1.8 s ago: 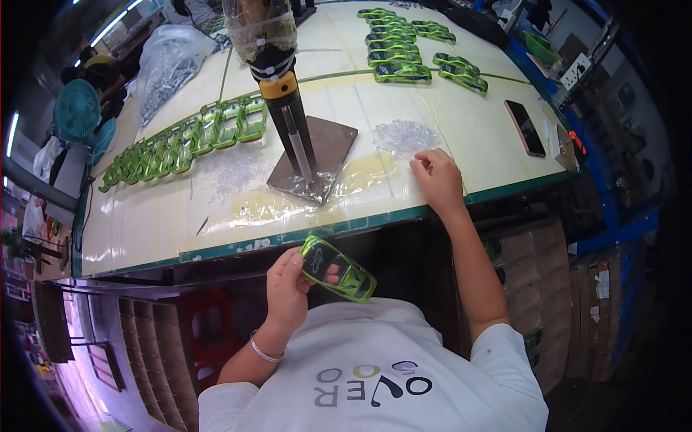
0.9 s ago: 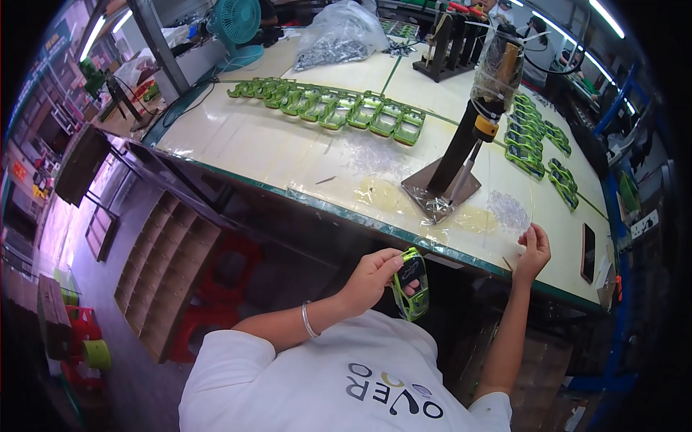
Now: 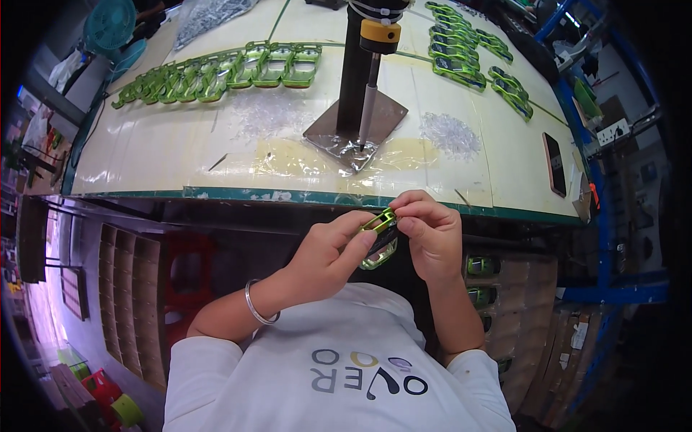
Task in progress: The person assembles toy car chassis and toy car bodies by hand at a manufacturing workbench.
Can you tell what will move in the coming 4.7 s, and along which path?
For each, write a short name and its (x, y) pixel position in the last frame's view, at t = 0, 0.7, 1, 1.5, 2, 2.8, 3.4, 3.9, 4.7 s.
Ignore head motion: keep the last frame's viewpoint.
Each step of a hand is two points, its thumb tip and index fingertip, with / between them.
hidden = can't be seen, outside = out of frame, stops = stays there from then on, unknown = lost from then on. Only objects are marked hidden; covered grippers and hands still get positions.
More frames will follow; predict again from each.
green toy car body: (378, 238) (378, 244) (381, 252) (374, 229) (353, 232) (381, 195) (390, 192) (394, 190) (390, 171)
left hand: (369, 236)/(378, 222) (382, 245)/(388, 229) (381, 244)/(389, 231) (359, 218)/(378, 210) (361, 259)/(362, 195) (380, 229)/(365, 150) (391, 223)/(367, 151) (401, 229)/(362, 151) (389, 274)/(341, 157)
right hand: (399, 226)/(399, 211) (409, 236)/(413, 222) (407, 238)/(407, 228) (357, 262)/(393, 197) (346, 270)/(362, 230) (419, 173)/(364, 165) (443, 175)/(372, 170) (437, 166)/(391, 161) (423, 155)/(387, 162)

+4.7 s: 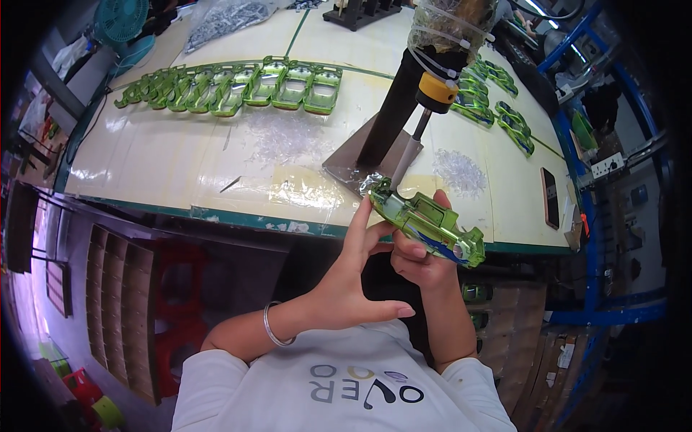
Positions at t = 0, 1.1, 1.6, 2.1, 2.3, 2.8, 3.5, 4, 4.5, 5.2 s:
green toy car body: (426, 224) (426, 234) (490, 142) (466, 121) (482, 134) stops
green toy car body: (323, 91) (323, 91) (323, 91) (323, 91) (323, 91) (336, 81) (289, 225) (359, 282) (352, 280) (362, 272)
left hand: (408, 310)/(366, 195) (376, 276)/(363, 213) (302, 221)/(301, 210) (288, 179)/(287, 171) (301, 113)/(295, 108) (343, 97)/(329, 91) (277, 261)/(286, 244) (243, 162)/(244, 158) (242, 160)/(241, 156) (260, 182)/(259, 176)
right hand: (439, 195)/(411, 204) (444, 210)/(411, 213) (479, 153)/(484, 130) (475, 136)/(476, 118) (493, 155)/(498, 142) (458, 253)/(461, 242) (308, 280)/(323, 225) (360, 292)/(353, 250) (350, 288)/(347, 249) (361, 275)/(355, 249)

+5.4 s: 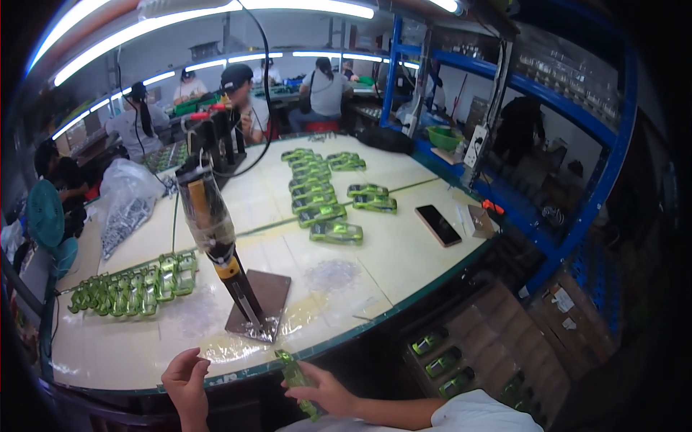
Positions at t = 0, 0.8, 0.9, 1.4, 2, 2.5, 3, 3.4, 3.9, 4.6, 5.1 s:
left hand: (205, 360)/(202, 352) (278, 391)/(273, 374) (277, 391)/(273, 375) (276, 392)/(273, 373) (266, 383)/(260, 369) (255, 378)/(270, 372) (255, 379)/(270, 374) (262, 382)/(277, 377) (273, 376)/(287, 369) (288, 382)/(294, 369) (290, 382)/(294, 369)
right hand: (292, 390)/(287, 367) (299, 394)/(293, 350) (300, 393)/(293, 350) (303, 391)/(295, 349) (297, 397)/(294, 359) (348, 292)/(349, 286) (348, 287)/(347, 284) (350, 285)/(350, 281) (348, 321)/(337, 318) (313, 371)/(307, 364) (314, 372)/(306, 364)

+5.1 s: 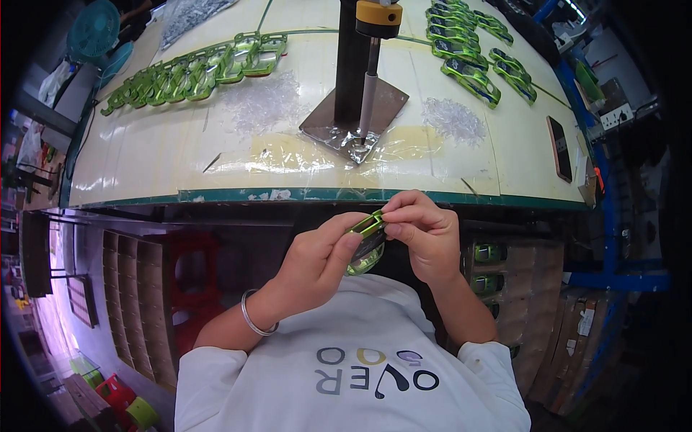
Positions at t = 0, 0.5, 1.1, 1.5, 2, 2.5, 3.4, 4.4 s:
green toy car body: (365, 242) (363, 240) (360, 244) (385, 220) (387, 191) (391, 191) (389, 183) (386, 166)
left hand: (355, 236)/(367, 217) (343, 223)/(357, 213) (356, 258)/(354, 200) (362, 261)/(361, 171) (373, 226)/(362, 140) (378, 220)/(365, 142) (387, 222)/(356, 147) (370, 298)/(340, 153)
right hand: (387, 231)/(385, 216) (344, 270)/(377, 206) (344, 277)/(353, 237) (416, 187)/(367, 175) (429, 158)/(365, 148) (432, 157)/(361, 151) (437, 162)/(383, 162) (431, 148)/(393, 157)

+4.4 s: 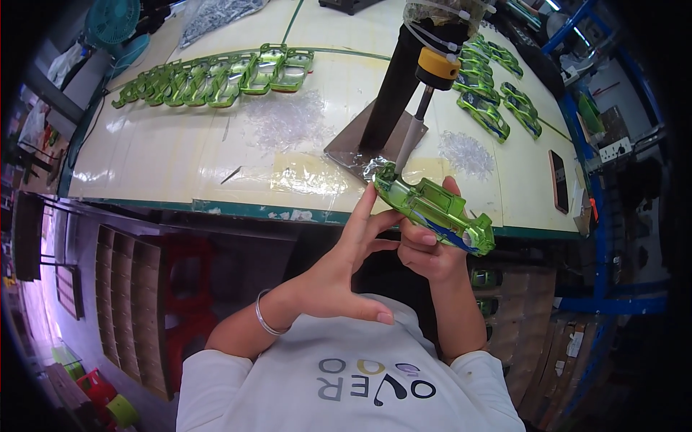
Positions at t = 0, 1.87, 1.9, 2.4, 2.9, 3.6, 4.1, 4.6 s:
green toy car body: (432, 210) (466, 87) (468, 86) (477, 97) stops
green toy car body: (293, 70) (293, 70) (294, 61) (266, 73) (336, 263) (357, 270) (354, 279) (350, 257)
left hand: (392, 320)/(369, 182) (301, 77)/(289, 76) (306, 75)/(292, 75) (270, 73)/(271, 84) (259, 176)/(264, 175) (228, 143)/(230, 141) (229, 150)/(225, 150) (310, 269)/(323, 249)
right hand: (448, 182)/(418, 191) (467, 96)/(472, 78) (469, 99)/(475, 82) (441, 227)/(440, 207) (331, 272)/(320, 235) (355, 280)/(346, 250) (345, 296)/(348, 248) (343, 287)/(365, 226)

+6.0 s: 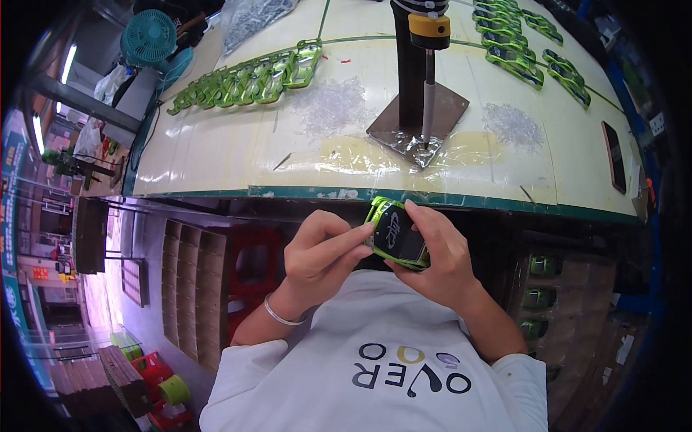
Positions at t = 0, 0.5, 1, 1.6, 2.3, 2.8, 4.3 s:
green toy car body: (398, 233) (400, 232) (405, 227) (403, 239) (406, 241) (399, 257) (428, 238)
left hand: (373, 253)/(370, 226) (373, 250)/(372, 225) (384, 255)/(388, 226) (360, 218)/(384, 216) (373, 222)/(392, 224) (364, 240)/(383, 241) (419, 240)/(431, 230)
right hand: (396, 259)/(410, 204) (396, 259)/(412, 203) (402, 259)/(418, 200) (474, 192)/(492, 175) (509, 144)/(512, 147) (516, 135)/(516, 129) (454, 222)/(447, 209)

